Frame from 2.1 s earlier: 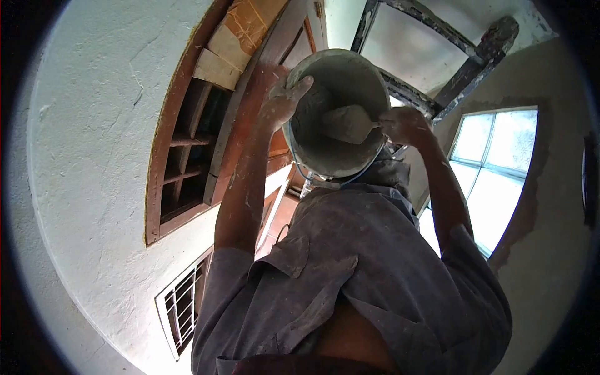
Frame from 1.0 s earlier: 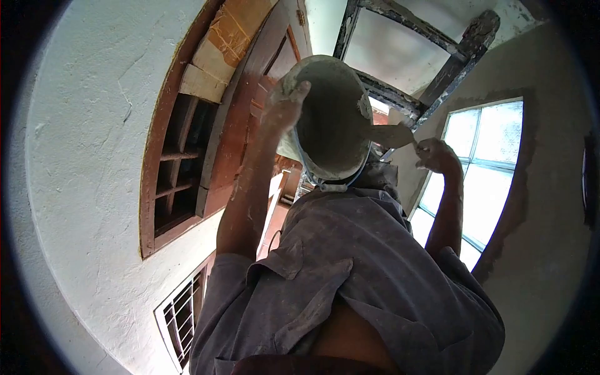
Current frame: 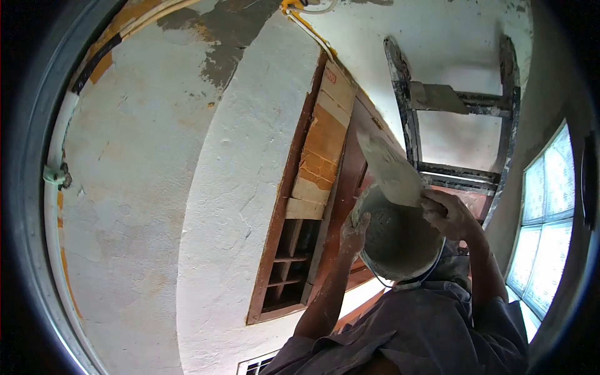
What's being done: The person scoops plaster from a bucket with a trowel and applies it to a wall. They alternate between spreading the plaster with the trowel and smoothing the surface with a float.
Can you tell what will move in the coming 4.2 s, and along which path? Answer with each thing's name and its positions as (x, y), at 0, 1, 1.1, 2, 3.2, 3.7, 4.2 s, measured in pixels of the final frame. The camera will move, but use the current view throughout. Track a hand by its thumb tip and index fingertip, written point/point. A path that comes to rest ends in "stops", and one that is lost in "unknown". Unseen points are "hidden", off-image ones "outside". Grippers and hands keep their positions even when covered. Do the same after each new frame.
grey plaster bucket: (399, 234) (384, 240) (384, 240) (394, 215) (398, 209) (380, 240) (382, 237)
pointed steel trowel: (403, 184) (320, 87) (317, 76) (255, 123) (240, 106) (294, 64) (249, 50)
left hand: (368, 213)/(363, 208) (361, 224)/(357, 222) (361, 222)/(357, 223) (365, 235)/(358, 226) (366, 231)/(358, 220) (359, 222)/(355, 217) (357, 222)/(353, 220)
right hand: (428, 213)/(423, 192) (331, 105)/(320, 90) (329, 91)/(317, 76) (272, 134)/(253, 114) (257, 141)/(247, 114) (301, 84)/(284, 78) (268, 74)/(256, 56)

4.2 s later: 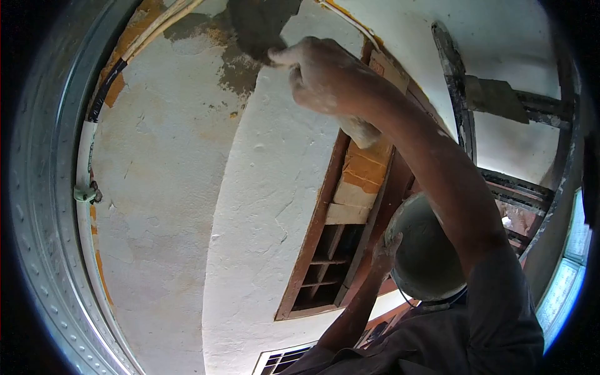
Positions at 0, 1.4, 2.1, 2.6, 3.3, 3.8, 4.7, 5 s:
grey plaster bucket: (424, 251) (419, 265) (420, 256) (419, 250) (432, 239) (433, 239) (432, 250) (435, 253)
pointed steel trowel: (267, 52) (280, 112) (338, 60) (339, 74) (470, 212) (491, 195) (464, 234) (456, 268)
left hand: (399, 233)/(397, 228) (401, 236)/(393, 226) (398, 234)/(395, 231) (396, 235)/(391, 227) (404, 221)/(403, 210) (398, 231)/(397, 220) (416, 234)/(415, 216) (421, 254)/(425, 229)
right hand: (292, 78)/(278, 56) (286, 120)/(277, 101) (342, 55)/(330, 46) (353, 74)/(335, 71) (495, 223)/(489, 208) (518, 195)/(514, 187) (483, 232)/(487, 227) (452, 270)/(461, 269)

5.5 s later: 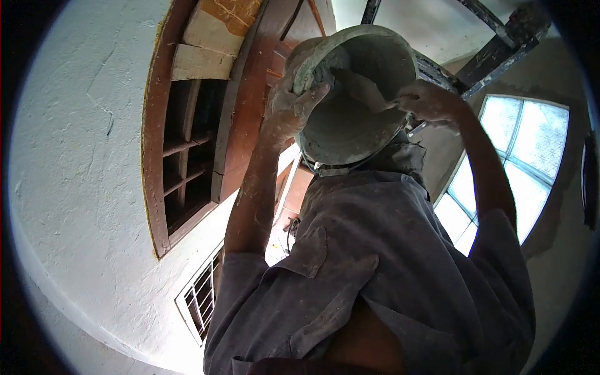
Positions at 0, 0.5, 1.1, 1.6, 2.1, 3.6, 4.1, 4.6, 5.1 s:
grey plaster bucket: (352, 98) (352, 91) (341, 83) (329, 83) (346, 90) (346, 88) (342, 90) (342, 102) (333, 96)
pointed steel trowel: (373, 97) (339, 125) (391, 74) (441, 69) (421, 89) hidden hidden hidden hidden
left hand: (329, 84)/(320, 65) (326, 81)/(316, 65) (304, 61)/(301, 43) (282, 75)/(280, 57) (308, 91)/(298, 81) (302, 85)/(292, 68) (301, 86)/(291, 69) (301, 88)/(290, 70) (296, 89)/(286, 72)
right hand: (400, 105)/(401, 103) (350, 154)/(347, 161) (430, 88)/(429, 79) (460, 96)/(460, 93) (446, 105)/(444, 112) unknown

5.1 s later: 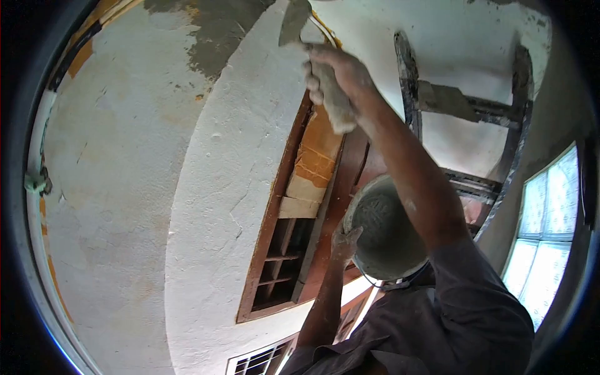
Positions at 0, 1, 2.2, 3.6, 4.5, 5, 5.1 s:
grey plaster bucket: (386, 231) (393, 217) (393, 215) (385, 224) (389, 224) (393, 228) (395, 228)
pointed steel trowel: (307, 54) (223, 214) (271, 157) (447, 169) (395, 147) (330, 86) (313, 59)
right hand: (313, 50)/(302, 54) (241, 218)/(217, 220) (287, 159)/(264, 169) (469, 190)/(470, 182) (411, 167)/(404, 168) (348, 94)/(333, 101) (324, 61)/(310, 71)

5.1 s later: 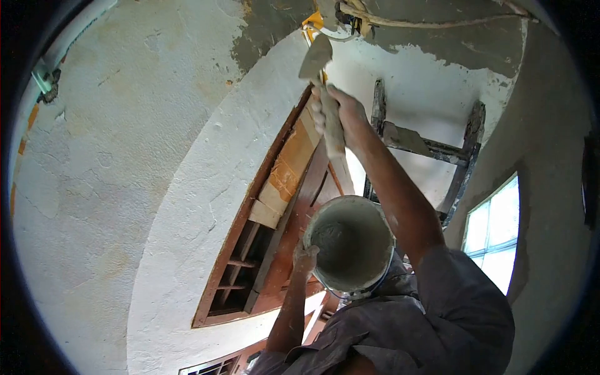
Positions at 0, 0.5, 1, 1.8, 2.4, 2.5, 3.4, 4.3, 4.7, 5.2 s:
grey plaster bucket: (350, 244) (340, 248) (341, 246) (341, 259) (341, 247) stops
pointed steel trowel: (321, 84) (309, 56) (292, 66) (291, 168) (290, 85) (285, 83) (271, 96) (309, 56) (292, 53) (307, 56)
left hand: (315, 250)/(311, 234) (309, 257)/(301, 242) (312, 255)/(306, 238) stops
right hand: (330, 88)/(315, 93) (312, 46)/(297, 50) (296, 60)/(279, 66) (316, 170)/(292, 173) (295, 86)/(288, 93) (290, 87)/(283, 92) (290, 117)/(279, 109) (316, 63)/(308, 66) (304, 62)/(297, 64) (314, 65)/(307, 69)

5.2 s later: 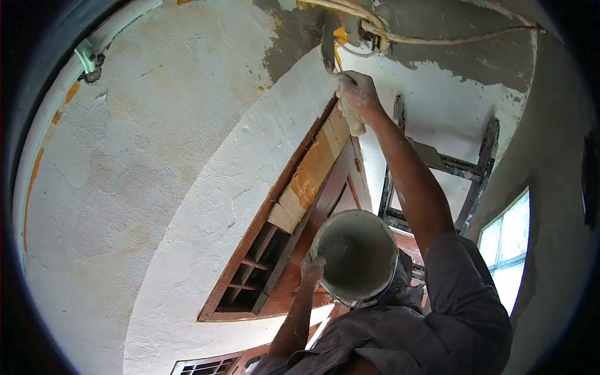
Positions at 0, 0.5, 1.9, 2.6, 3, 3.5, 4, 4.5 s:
grey plaster bucket: (353, 256) (354, 254) (358, 243) (357, 244) (351, 251) (362, 241) (363, 245) (346, 255)
pointed steel trowel: (332, 69) (306, 89) (275, 110) (291, 109) (249, 191) (277, 114) (311, 125) (332, 84)
left hand: (323, 261)/(320, 245) (324, 257)/(321, 242) (321, 253)/(313, 241) (316, 254)/(308, 245) (316, 255)/(308, 246) (320, 251)/(314, 240) (326, 250)/(321, 238) (325, 254)/(321, 239)
right hand: (338, 78)/(332, 82) (322, 109)/(313, 103) (280, 113)/(265, 120) (300, 110)/(280, 117) (259, 196)/(248, 218) (282, 137)/(281, 139) (319, 127)/(302, 129) (335, 76)/(323, 78)

